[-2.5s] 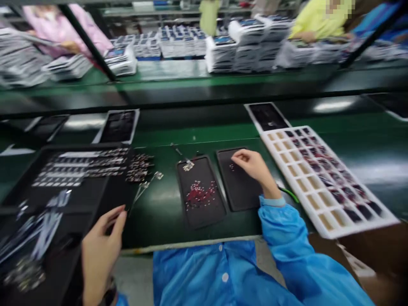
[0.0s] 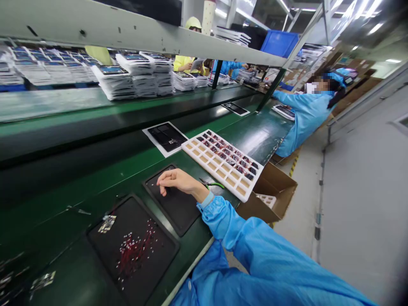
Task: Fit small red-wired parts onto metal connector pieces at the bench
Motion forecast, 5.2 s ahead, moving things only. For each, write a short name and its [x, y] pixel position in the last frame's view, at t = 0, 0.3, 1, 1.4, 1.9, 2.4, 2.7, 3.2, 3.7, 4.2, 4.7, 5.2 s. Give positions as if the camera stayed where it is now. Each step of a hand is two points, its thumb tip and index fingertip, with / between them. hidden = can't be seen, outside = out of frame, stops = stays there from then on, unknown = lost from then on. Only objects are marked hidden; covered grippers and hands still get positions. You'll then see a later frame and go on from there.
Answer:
small circuit board with ribbon cable: hidden [67, 237] [119, 215] [131, 214] [133, 214] [136, 213] [136, 214] [137, 214] [135, 222] [135, 223] [126, 222] [34, 254]
small red-wired part: hidden hidden [140, 215] [138, 213] [138, 214] [140, 215] [140, 214] [141, 216] [140, 222] [140, 223] [128, 220] hidden
right hand: [160, 185]/[158, 185] [154, 196]/[153, 197] [140, 215]/[144, 215] [138, 213]/[143, 213] [138, 215]/[141, 216] [138, 217]/[141, 219] [140, 215]/[143, 218] [139, 218]/[144, 219] [137, 225]/[143, 222] [138, 225]/[144, 223] [137, 217]/[137, 215] [133, 237]/[129, 235]

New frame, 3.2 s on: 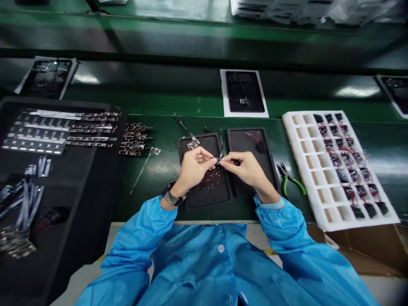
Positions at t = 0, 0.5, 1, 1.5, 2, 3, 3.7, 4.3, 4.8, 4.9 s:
small circuit board with ribbon cable: [219, 159] [219, 165] [218, 166] [215, 160] [168, 141] [191, 144] [200, 151] [213, 169] stops
small red-wired part: hidden hidden hidden hidden [202, 168] [213, 162] [217, 167] [215, 171] stops
left hand: [221, 161]/[210, 160] [220, 164]/[211, 162] [220, 165]/[210, 163] [213, 160]/[207, 156] [164, 137]/[160, 137] [188, 145]/[185, 142] [202, 153]/[202, 147] [214, 170]/[215, 167] [213, 172]/[214, 169] [214, 173]/[214, 170]
right hand: [219, 164]/[219, 166] [220, 169]/[221, 169] [220, 170]/[221, 170] [224, 163]/[221, 160] [204, 172]/[202, 168] [219, 160]/[219, 156] [218, 167]/[218, 167] [214, 174]/[216, 175] stops

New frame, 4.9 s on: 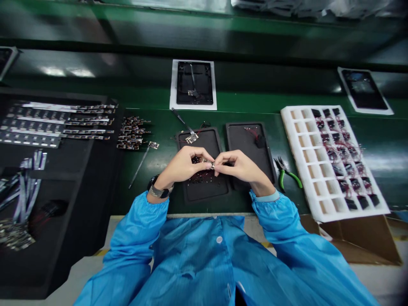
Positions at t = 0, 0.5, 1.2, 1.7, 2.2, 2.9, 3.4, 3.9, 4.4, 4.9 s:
small circuit board with ribbon cable: [212, 165] [213, 168] [213, 169] [212, 169] [211, 168] [211, 172] [200, 157] [257, 96] [342, 92] [305, 96]
small red-wired part: [214, 167] [214, 170] [213, 170] [213, 171] [212, 169] [212, 172] [215, 155] hidden hidden hidden
left hand: [213, 166]/[213, 163] [213, 167]/[213, 167] [211, 168]/[212, 168] [211, 169]/[212, 168] [210, 167]/[210, 166] [211, 172]/[210, 170] [206, 158]/[206, 150] [320, 86]/[321, 89] [372, 97]/[370, 89] [311, 89]/[305, 89]
right hand: [214, 169]/[215, 170] [213, 171]/[215, 173] [213, 172]/[215, 174] [213, 172]/[214, 174] [211, 170]/[213, 172] [211, 173]/[212, 175] [227, 147]/[223, 151] [239, 141]/[237, 144] [227, 160]/[225, 149] [247, 138]/[242, 142]

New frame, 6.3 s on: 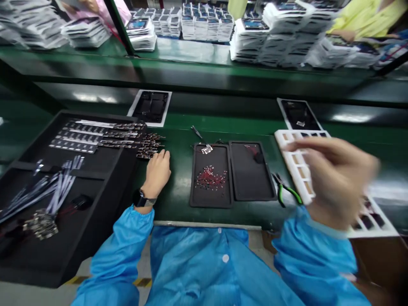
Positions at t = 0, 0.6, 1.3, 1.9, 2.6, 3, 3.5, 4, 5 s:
small circuit board with ribbon cable: [165, 160] [166, 165] [208, 148] [214, 160] [215, 160] [214, 163] [214, 165] [215, 165] [217, 167]
small red-wired part: hidden [260, 154] [220, 160] [215, 163] [217, 163] [216, 166] [215, 168] stops
left hand: [164, 166]/[170, 153] [163, 165]/[165, 166] [207, 150]/[203, 147] [214, 158]/[211, 156] [216, 160]/[211, 160] [216, 162]/[211, 162] [217, 164]/[211, 163] stops
right hand: [276, 148]/[276, 142] [261, 154]/[262, 157] [224, 155]/[222, 160] [216, 163]/[215, 168] [218, 164]/[215, 167] [216, 167]/[215, 171] [216, 168]/[214, 173] stops

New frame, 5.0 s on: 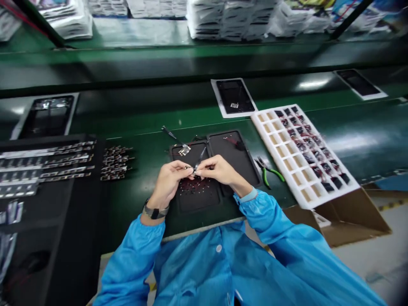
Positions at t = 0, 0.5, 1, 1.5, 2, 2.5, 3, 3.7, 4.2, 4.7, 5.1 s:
small circuit board with ribbon cable: [195, 170] [180, 167] [150, 159] [153, 159] [153, 158] [169, 159] [192, 175] stops
small red-wired part: hidden hidden hidden hidden [185, 173] [192, 175] [194, 177] stops
left hand: [195, 171]/[190, 169] [179, 167]/[176, 166] [147, 158]/[144, 159] [151, 158]/[149, 158] [153, 156]/[151, 155] [174, 164]/[170, 155] [191, 176]/[194, 172] stops
right hand: [196, 174]/[196, 175] [202, 163]/[200, 161] [186, 180]/[181, 175] [179, 191]/[181, 192] [187, 172]/[187, 174] [192, 176]/[195, 178] [194, 180]/[197, 181] stops

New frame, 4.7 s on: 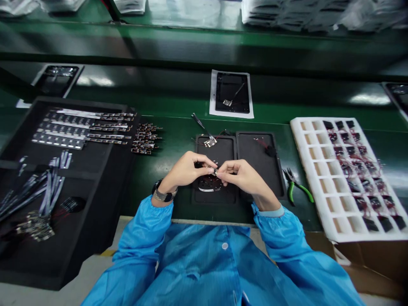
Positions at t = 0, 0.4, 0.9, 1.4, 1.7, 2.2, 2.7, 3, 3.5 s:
small circuit board with ribbon cable: [215, 172] [214, 172] [216, 171] [212, 160] [227, 144] [216, 137] [210, 139] [211, 137] [205, 138]
left hand: [215, 171]/[217, 169] [215, 172]/[217, 169] [217, 172]/[218, 168] [216, 164]/[213, 158] [230, 152]/[237, 128] [219, 135]/[221, 128] [206, 139]/[206, 133] [209, 134]/[210, 132] [201, 139]/[203, 139]
right hand: [216, 176]/[219, 179] [215, 175]/[218, 178] [217, 174]/[219, 177] [259, 188]/[247, 184] [221, 206]/[217, 194] [222, 163]/[215, 161] [234, 144]/[232, 140] [233, 127]/[230, 127] [229, 134]/[225, 130]

